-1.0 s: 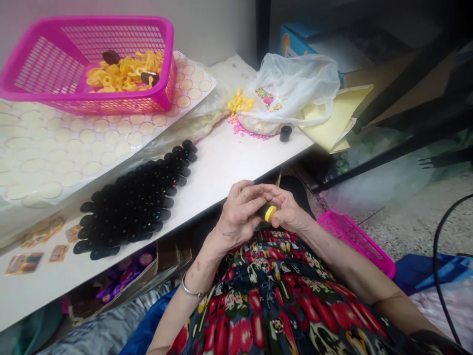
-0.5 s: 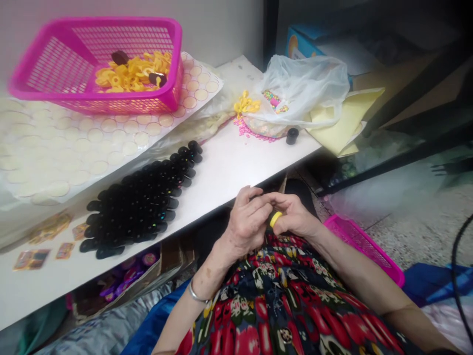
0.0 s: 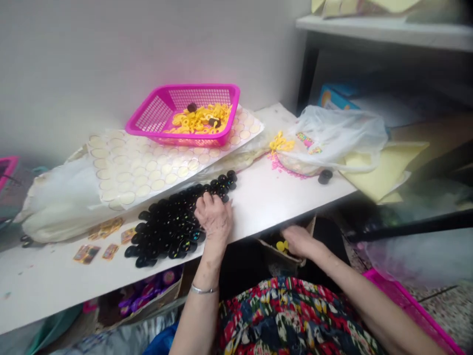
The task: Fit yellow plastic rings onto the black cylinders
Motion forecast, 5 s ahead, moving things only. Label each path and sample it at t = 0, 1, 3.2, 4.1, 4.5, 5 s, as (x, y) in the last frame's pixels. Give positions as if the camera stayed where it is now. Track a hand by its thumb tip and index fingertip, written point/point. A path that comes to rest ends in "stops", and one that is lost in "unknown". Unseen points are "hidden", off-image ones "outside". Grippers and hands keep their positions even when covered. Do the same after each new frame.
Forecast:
left hand: (228, 202)/(220, 198) (257, 194)/(255, 189) unknown
right hand: (294, 239)/(286, 235) (297, 246)/(294, 238) (281, 182)/(276, 183) (283, 186)/(282, 191) (265, 188)/(264, 193) (263, 190)/(261, 197)

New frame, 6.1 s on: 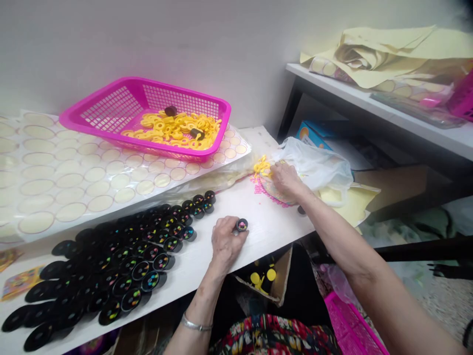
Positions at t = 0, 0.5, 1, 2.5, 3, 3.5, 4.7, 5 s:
black cylinder: (242, 226) (241, 228) (242, 228) (245, 231) (245, 232) (244, 230) (280, 288) (274, 286)
yellow plastic ring with lid: hidden (274, 176) (246, 242) (246, 227) (246, 229) (246, 225) (283, 282) (280, 285)
left hand: (243, 231)/(242, 228) (243, 233)/(242, 226) (244, 237)/(243, 234) (243, 220)/(245, 222) (243, 218)/(244, 223) unknown
right hand: (275, 177)/(272, 177) (280, 175)/(277, 176) (251, 239)/(248, 233) (243, 218)/(241, 224) (245, 216)/(245, 224) (253, 220)/(248, 225) (279, 288)/(276, 269) (281, 292)/(270, 273)

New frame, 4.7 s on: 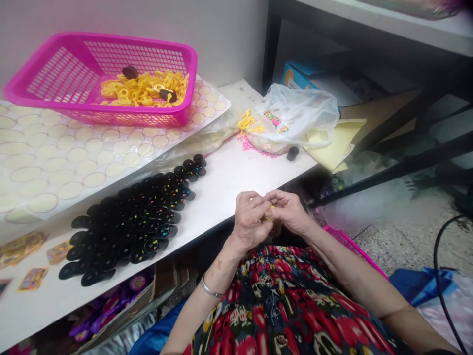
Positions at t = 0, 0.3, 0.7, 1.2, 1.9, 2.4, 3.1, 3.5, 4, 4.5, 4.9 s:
black cylinder: (268, 215) (264, 216) (267, 218) (269, 223) (268, 220) (259, 208) (259, 217) (272, 209) (289, 209) (300, 209) (299, 213)
yellow plastic ring with lid: (271, 211) (269, 214) (270, 218) (274, 220) (271, 217) (261, 216) (266, 218) (274, 206) (291, 206) (302, 207) (303, 213)
left hand: (271, 215)/(275, 213) (271, 219)/(273, 213) (280, 221)/(277, 218) (282, 224)/(280, 219) (276, 223)/(278, 215) (286, 237)/(262, 191) (269, 223)/(268, 203) (273, 215)/(273, 201) (287, 214)/(288, 201) (298, 215)/(300, 199) (304, 217)/(306, 204)
right hand: (266, 214)/(264, 203) (269, 217)/(260, 208) (268, 219)/(263, 213) (270, 230)/(263, 212) (270, 227)/(258, 210) (258, 227)/(253, 198) (266, 225)/(259, 199) (281, 215)/(277, 206) (298, 214)/(299, 209) (311, 216)/(306, 199) (308, 223)/(303, 198)

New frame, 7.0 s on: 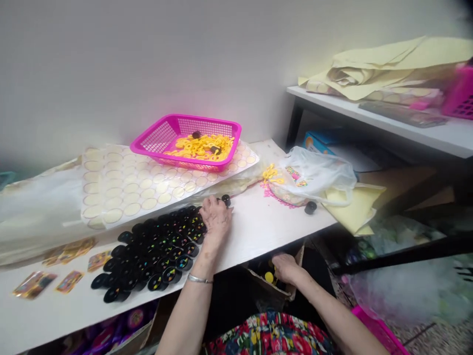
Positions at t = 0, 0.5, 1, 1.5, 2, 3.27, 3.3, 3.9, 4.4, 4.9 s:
black cylinder: hidden (246, 213) (254, 220) stops
yellow plastic ring with lid: hidden hidden hidden hidden hidden hidden hidden hidden (275, 174) (276, 217)
left hand: (229, 209)/(223, 207) (246, 217)/(246, 212) (259, 226)/(257, 219) (259, 226)/(258, 219) (262, 226)/(259, 222) (260, 225)/(260, 221) (261, 225)/(260, 222) (259, 225)/(257, 220) (261, 227)/(258, 220) (262, 229)/(257, 220)
right hand: (281, 272)/(276, 271) (284, 276)/(279, 272) (273, 199)/(271, 200) (266, 196)/(263, 197) (260, 205)/(259, 209) (258, 219)/(258, 225) (259, 217)/(259, 222) (287, 172)/(284, 171) (278, 179)/(276, 180) (274, 222)/(276, 220)

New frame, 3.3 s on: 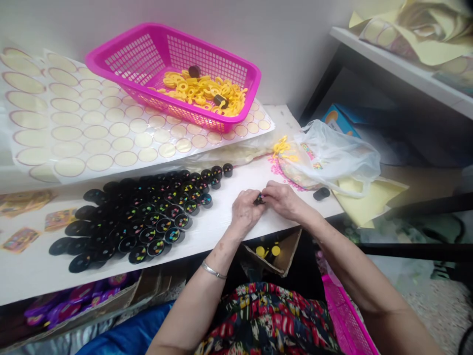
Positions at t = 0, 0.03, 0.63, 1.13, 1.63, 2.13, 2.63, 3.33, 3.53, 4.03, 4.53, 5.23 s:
black cylinder: (259, 198) (261, 198) (261, 196) (261, 197) (262, 199) (260, 202) (260, 202) (262, 205) (260, 206) (273, 225) (301, 271) (293, 270)
yellow plastic ring with lid: hidden hidden hidden (293, 148) (283, 198) (262, 194) (261, 196) (262, 201) (260, 200) (274, 220) (303, 268) (296, 269)
left hand: (264, 204)/(264, 199) (265, 204)/(264, 200) (262, 203)/(262, 198) (265, 205)/(262, 198) (265, 208)/(262, 198) (248, 202)/(251, 189) (258, 192)/(259, 200) (263, 190)/(261, 198) (261, 191)/(259, 201) (282, 232)/(276, 214) (311, 287)/(311, 266) (299, 282)/(307, 272)
right hand: (266, 198)/(264, 204) (267, 196)/(266, 201) (304, 149)/(299, 147) (295, 154)/(291, 156) (279, 202)/(282, 201) (261, 201)/(262, 196) (259, 200)/(258, 194) (263, 188)/(260, 196) (263, 189)/(261, 198) (286, 212)/(280, 217) (311, 271)/(292, 256) (298, 280)/(280, 252)

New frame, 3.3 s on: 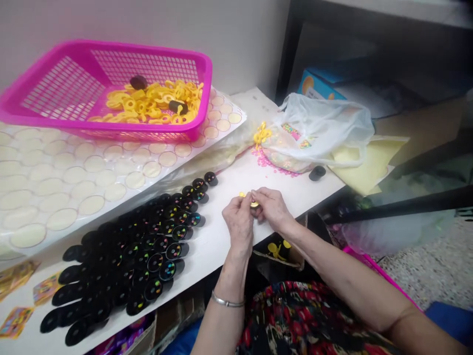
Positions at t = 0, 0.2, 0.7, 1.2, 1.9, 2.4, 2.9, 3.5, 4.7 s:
black cylinder: (254, 209) (253, 210) (268, 230) (309, 271) (302, 269) hidden hidden hidden hidden
yellow plastic ring with lid: (253, 204) (252, 204) (269, 223) (310, 267) (306, 266) hidden hidden hidden hidden
black cylinder: hidden hidden hidden hidden hidden hidden (229, 183) (246, 201) (248, 200)
left hand: (251, 193)/(252, 201) (250, 194)/(252, 204) (280, 232)/(271, 215) (324, 285)/(319, 261) (311, 278)/(318, 265) (222, 187)/(220, 180) (229, 188)/(232, 177) (254, 207)/(249, 190) (256, 207)/(247, 187)
right hand: (251, 191)/(251, 199) (251, 192)/(252, 201) (278, 212)/(274, 218) (318, 270)/(297, 256) (309, 279)/(285, 253) (271, 246)/(273, 242) (272, 243)/(268, 235) (283, 241)/(279, 243) (274, 184)/(271, 186)

